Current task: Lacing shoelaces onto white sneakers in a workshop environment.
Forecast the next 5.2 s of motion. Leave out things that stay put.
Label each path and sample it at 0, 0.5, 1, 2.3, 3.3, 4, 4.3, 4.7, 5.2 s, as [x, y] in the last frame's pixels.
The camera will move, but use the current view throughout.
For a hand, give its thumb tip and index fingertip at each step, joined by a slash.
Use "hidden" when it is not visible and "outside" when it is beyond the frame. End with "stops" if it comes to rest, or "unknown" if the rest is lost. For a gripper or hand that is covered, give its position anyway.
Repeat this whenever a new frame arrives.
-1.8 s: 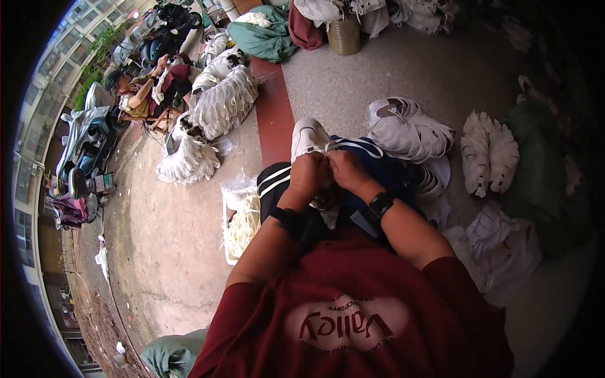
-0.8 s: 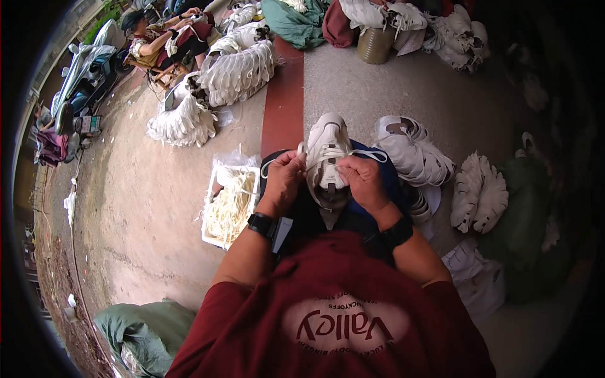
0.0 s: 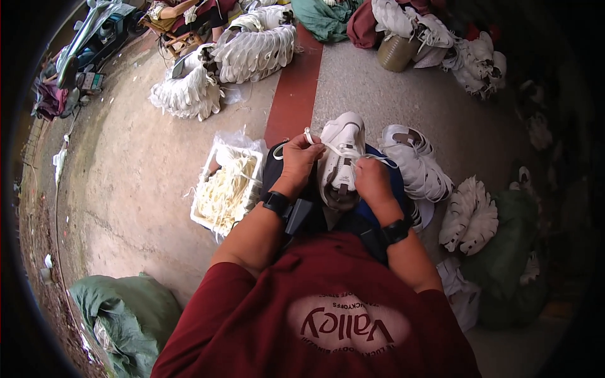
white sneaker upper with brown trim: [342, 159] [343, 160] [340, 159] [343, 143] [339, 148] [342, 155] [341, 150] [337, 155] [344, 158]
white flat shoelace: [340, 151] [341, 152] [338, 153] [342, 150] [335, 151] [345, 154] [358, 168] [339, 153] [347, 156]
left hand: [322, 144]/[320, 143] [324, 150]/[323, 148] [324, 152]/[322, 149] [341, 157]/[337, 155] [335, 160]/[334, 158] [336, 161]/[336, 154] [361, 177]/[366, 168] [329, 159]/[327, 156] [335, 161]/[332, 159]
right hand: [358, 166]/[358, 170] [357, 169]/[357, 169] [354, 165]/[354, 167] [352, 166]/[350, 165] [345, 159]/[345, 158] [371, 175]/[374, 177] [373, 172]/[375, 175] [350, 178]/[354, 167] [345, 194]/[352, 171]

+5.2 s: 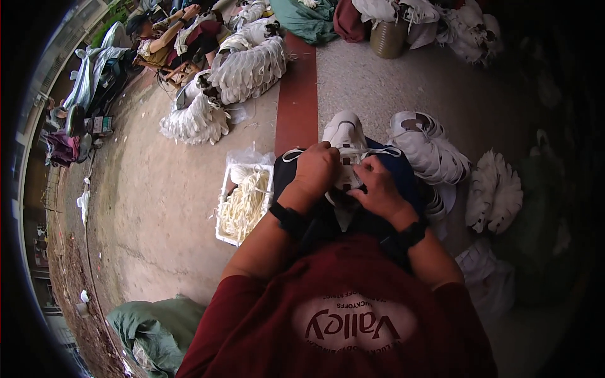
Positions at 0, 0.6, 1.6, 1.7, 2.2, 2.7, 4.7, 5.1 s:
white flat shoelace: [348, 154] [346, 150] [352, 151] [348, 150] [360, 152] [348, 148] [338, 148] [351, 154]
left hand: [337, 161]/[334, 160] [339, 160]/[339, 159] [337, 171]/[337, 163] [337, 171]/[338, 161] [346, 170]/[347, 162] [337, 159]/[330, 157] [325, 149]/[327, 152] [335, 153]/[335, 164]
right hand: [353, 192]/[355, 168] [355, 159]/[355, 159] [369, 143]/[371, 147] [368, 141]/[369, 146] [376, 144]/[380, 145] [369, 138]/[370, 140] [357, 145]/[360, 151] [369, 157]/[374, 162]

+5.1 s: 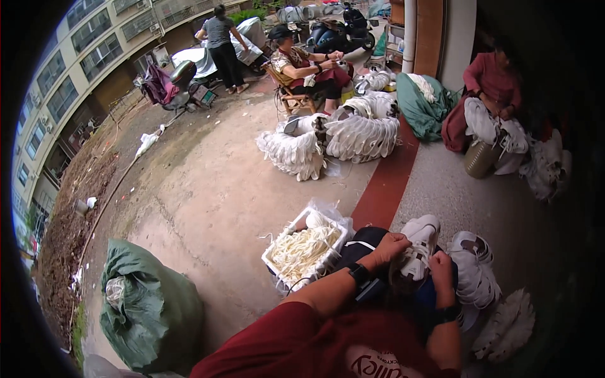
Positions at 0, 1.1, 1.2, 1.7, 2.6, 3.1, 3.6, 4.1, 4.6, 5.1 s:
left hand: [410, 244]/[405, 252] [380, 246]/[373, 248] [384, 256]/[380, 256] [382, 253]/[379, 252] [379, 251]/[375, 250] [370, 257]/[372, 255] [319, 235]/[317, 236] [283, 262]/[279, 263] [387, 260]/[383, 261] [395, 247]/[388, 249]
right hand: [431, 258]/[432, 264] [455, 285]/[458, 284] [449, 282]/[455, 276] [424, 255]/[427, 256] [430, 260]/[429, 258] [426, 264]/[421, 256] [464, 299]/[465, 298] [457, 348]/[456, 349] [435, 279]/[436, 284] [424, 258]/[428, 263]

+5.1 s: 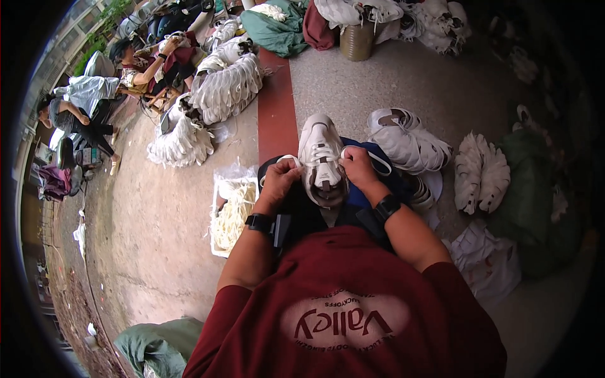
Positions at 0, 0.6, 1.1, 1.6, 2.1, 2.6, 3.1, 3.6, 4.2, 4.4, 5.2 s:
white sneaker upper with brown trim: [322, 161] [320, 153] [321, 155] [322, 156] [322, 153] [318, 147] [322, 154] [323, 159] [323, 159] [323, 159] [322, 155]
white flat shoelace: [322, 157] [336, 152] [332, 155] [320, 154] [321, 153] [313, 153] [333, 157] [326, 164] [325, 165] [325, 163] [333, 163]
left hand: [302, 168]/[295, 174] [331, 163]/[330, 165] [318, 174]/[312, 174] [300, 164]/[299, 165] [310, 162]/[305, 165] [314, 170]/[310, 170] [327, 173]/[321, 169] [276, 184]/[275, 182] [239, 201]/[236, 201] [261, 195]/[261, 203] [334, 178]/[333, 180]
right hand: [339, 160]/[346, 162] [337, 168]/[341, 165] [340, 165]/[342, 165] [321, 172]/[319, 167] [324, 173]/[319, 162] [320, 165]/[318, 162] [380, 152]/[381, 154] [389, 159]/[392, 162] [424, 165]/[426, 167] [393, 158]/[397, 161] [343, 173]/[347, 171]

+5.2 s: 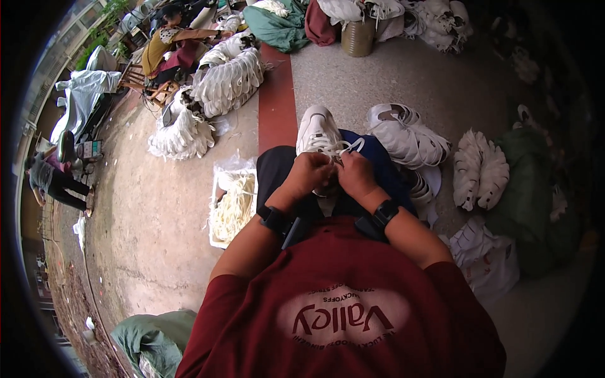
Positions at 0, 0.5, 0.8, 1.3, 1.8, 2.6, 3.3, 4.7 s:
white sneaker upper with brown trim: [320, 144] [315, 135] [323, 148] [321, 145] [317, 140] [321, 139] [319, 133] [332, 145]
white flat shoelace: [331, 152] [329, 140] [327, 154] [319, 147] [316, 144] [323, 141] [321, 139] [334, 150]
left hand: [331, 166]/[331, 169] [335, 157]/[332, 157] [317, 183]/[316, 184] [308, 159]/[309, 162] [302, 157]/[299, 155] [316, 153]/[313, 152] [321, 162]/[316, 155] [321, 166]/[311, 150]
right hand: [340, 162]/[344, 161] [342, 152]/[342, 153] [346, 161]/[350, 163] [323, 164]/[324, 165] [318, 166]/[315, 167] [325, 164]/[319, 161] [324, 154]/[321, 152] [341, 192]/[338, 182]

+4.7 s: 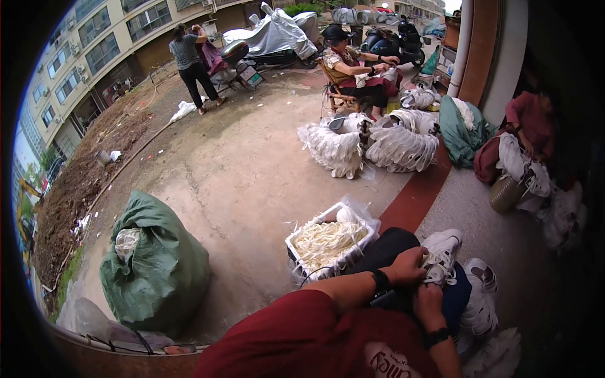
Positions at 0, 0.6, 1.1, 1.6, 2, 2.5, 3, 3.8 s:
white sneaker upper with brown trim: [439, 260] [467, 270] [470, 269] [490, 251] [455, 245] hidden hidden hidden
white flat shoelace: [437, 265] hidden hidden hidden [470, 237] hidden hidden hidden
white sneaker upper with brown trim: hidden [434, 252] [435, 252] [440, 256] [361, 166] [433, 242] [434, 252] [439, 247]
left hand: [422, 268]/[424, 252] [414, 286]/[420, 280] [419, 277]/[421, 275] [409, 273]/[416, 265] [320, 184]/[335, 175] [413, 270]/[416, 254] [417, 290]/[419, 288] [433, 265]/[440, 251]
right hand: [414, 295]/[419, 287] [464, 286]/[469, 280] [466, 283]/[472, 281] [487, 263]/[492, 256] [447, 268]/[451, 262] [411, 286]/[416, 271] [437, 265]/[451, 255] [429, 277]/[445, 264]

